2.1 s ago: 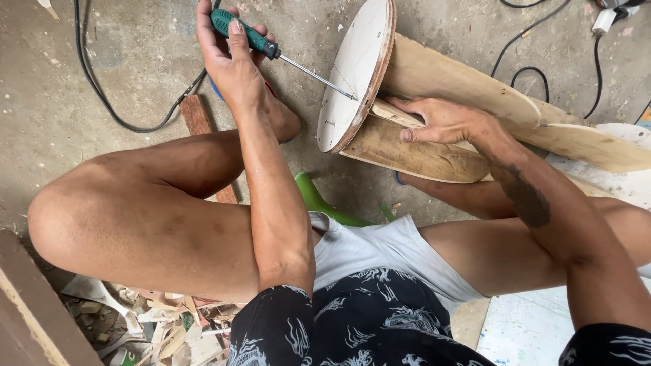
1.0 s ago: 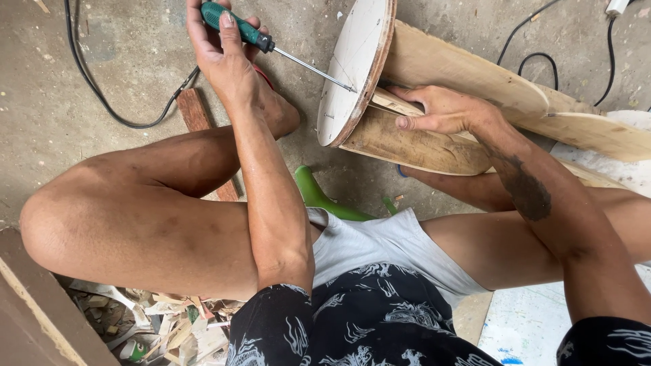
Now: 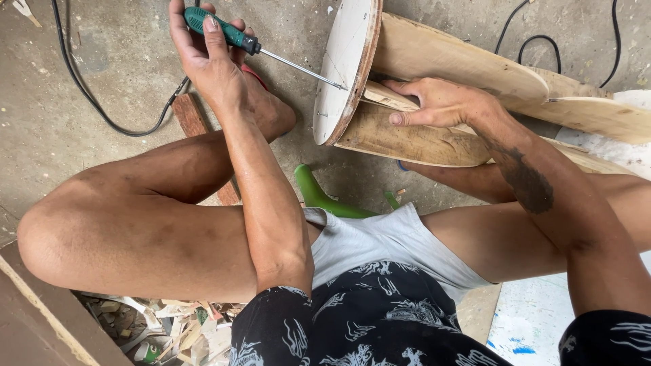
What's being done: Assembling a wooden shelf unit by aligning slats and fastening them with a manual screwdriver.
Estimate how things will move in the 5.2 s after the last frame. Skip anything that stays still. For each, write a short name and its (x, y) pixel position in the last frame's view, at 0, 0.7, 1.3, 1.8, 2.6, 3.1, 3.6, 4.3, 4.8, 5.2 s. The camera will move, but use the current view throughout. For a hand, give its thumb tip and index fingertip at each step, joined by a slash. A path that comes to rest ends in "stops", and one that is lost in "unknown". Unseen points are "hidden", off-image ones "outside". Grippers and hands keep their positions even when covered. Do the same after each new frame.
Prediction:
green-handled screwdriver: (251, 46) (252, 45) (252, 44) (254, 45) (341, 89) (339, 87) (232, 64) (244, 67) (251, 53) (251, 57)
wooden slatted shelf unit with rounded white end: (461, 100) (461, 100) (462, 101) (464, 103) (482, 106) (482, 105) (469, 104) (463, 105) stops
left hand: (210, 22)/(175, 1) (209, 21)/outside (211, 19)/outside (214, 20)/outside (379, 105)/(355, 71) (377, 101)/(355, 72) (181, 41)/(148, 25) (196, 39)/(170, 28) (204, 11)/(198, 11) (211, 10)/(204, 20)
right hand: (396, 123)/(391, 84) (394, 124)/(390, 86) (394, 124)/(389, 87) (394, 125)/(390, 88) (389, 127)/(391, 96) stops

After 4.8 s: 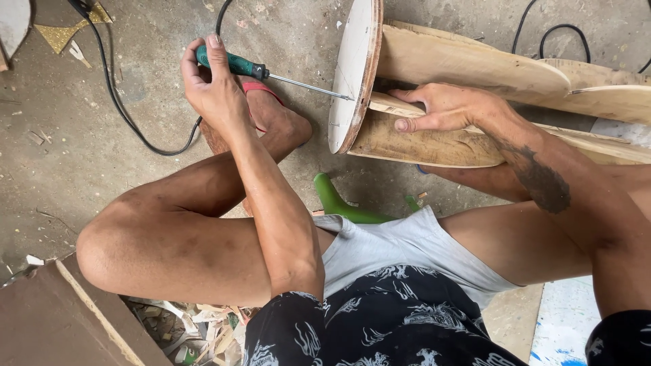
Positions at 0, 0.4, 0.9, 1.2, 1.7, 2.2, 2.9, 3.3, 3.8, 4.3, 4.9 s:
green-handled screwdriver: (259, 71) (260, 75) (261, 73) (262, 78) (263, 86) (259, 88) (262, 81) (262, 90) stops
left hand: (214, 40)/(209, 39) (220, 38)/(216, 46) (226, 42)/(204, 31) (230, 57)/(214, 44) (189, 64)/(209, 68) (158, 60)/(150, 43) (167, 48)/(197, 67) (161, 59)/(191, 88) (164, 60)/(196, 83) (155, 57)/(190, 79) (170, 60)/(200, 87)
right hand: (402, 129)/(398, 94) (403, 128)/(399, 94) (402, 129)/(400, 95) (401, 130)/(398, 96) (402, 133)/(398, 96) (402, 135)/(398, 102) (404, 137)/(400, 101) (400, 139)/(397, 103) (402, 139)/(401, 103) (394, 137)/(398, 108) (402, 139)/(400, 102)

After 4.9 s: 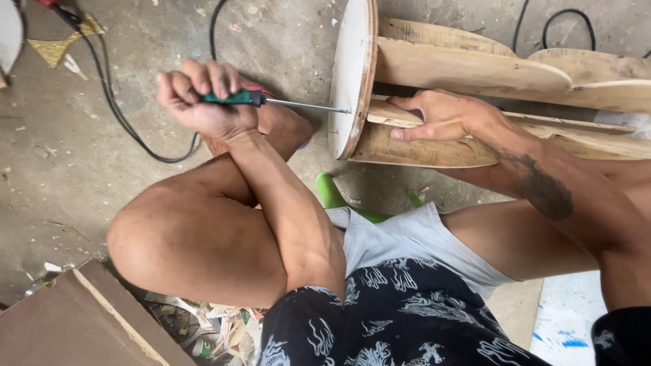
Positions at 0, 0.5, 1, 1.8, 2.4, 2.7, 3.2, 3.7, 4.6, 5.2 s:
left hand: (162, 78)/(193, 103) (165, 85)/(193, 103) (158, 77)/(189, 99) (185, 85)/(205, 80) (175, 86)/(204, 81) (172, 77)/(197, 87) (169, 67)/(190, 75) (174, 73)/(198, 84) (185, 64)/(177, 42) (175, 68)/(173, 56)

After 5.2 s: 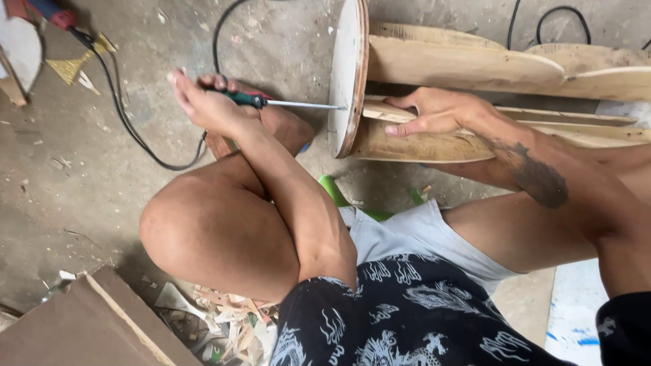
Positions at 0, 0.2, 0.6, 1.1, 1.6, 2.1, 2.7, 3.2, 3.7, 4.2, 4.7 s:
left hand: (177, 75)/(175, 63) (188, 73)/(167, 55) (184, 78)/(179, 71) (192, 82)/(171, 63) (194, 82)/(179, 60) (189, 89)/(175, 66) (187, 88)/(179, 81) (171, 84)/(207, 80) (174, 75)/(195, 71) (175, 91)/(203, 98) (172, 79)/(203, 78)

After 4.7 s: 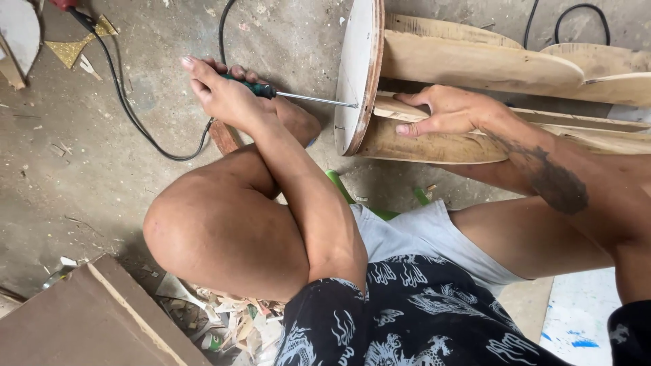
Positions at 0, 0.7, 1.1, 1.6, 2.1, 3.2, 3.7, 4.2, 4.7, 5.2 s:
left hand: (181, 63)/(213, 63) (188, 60)/(210, 59) (176, 71)/(206, 73) (187, 49)/(211, 51) (179, 66)/(200, 69) (195, 66)/(214, 61) (169, 87)/(199, 91) (171, 77)/(207, 73) (188, 70)/(205, 70) (174, 65)/(198, 69)

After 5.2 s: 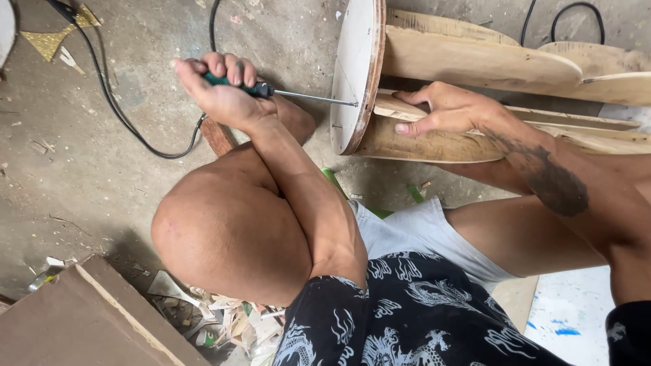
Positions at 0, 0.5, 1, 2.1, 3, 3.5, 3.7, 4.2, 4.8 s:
green-handled screwdriver: (263, 90) (265, 94) (263, 84) (266, 90) (267, 99) (263, 88) (267, 94) (266, 85) (203, 88)
wooden slatted shelf unit with rounded white end: (483, 96) (482, 96) (484, 95) (483, 98) (482, 99) (484, 97) (493, 95) (487, 98) (504, 109)
left hand: (174, 66)/(199, 70) (168, 74)/(201, 73) (176, 56)/(201, 52) (175, 64)/(203, 73) (173, 87)/(200, 92) (174, 56)/(196, 62) (168, 79)/(196, 88) (167, 62)/(200, 65) (46, 78)/(89, 73)

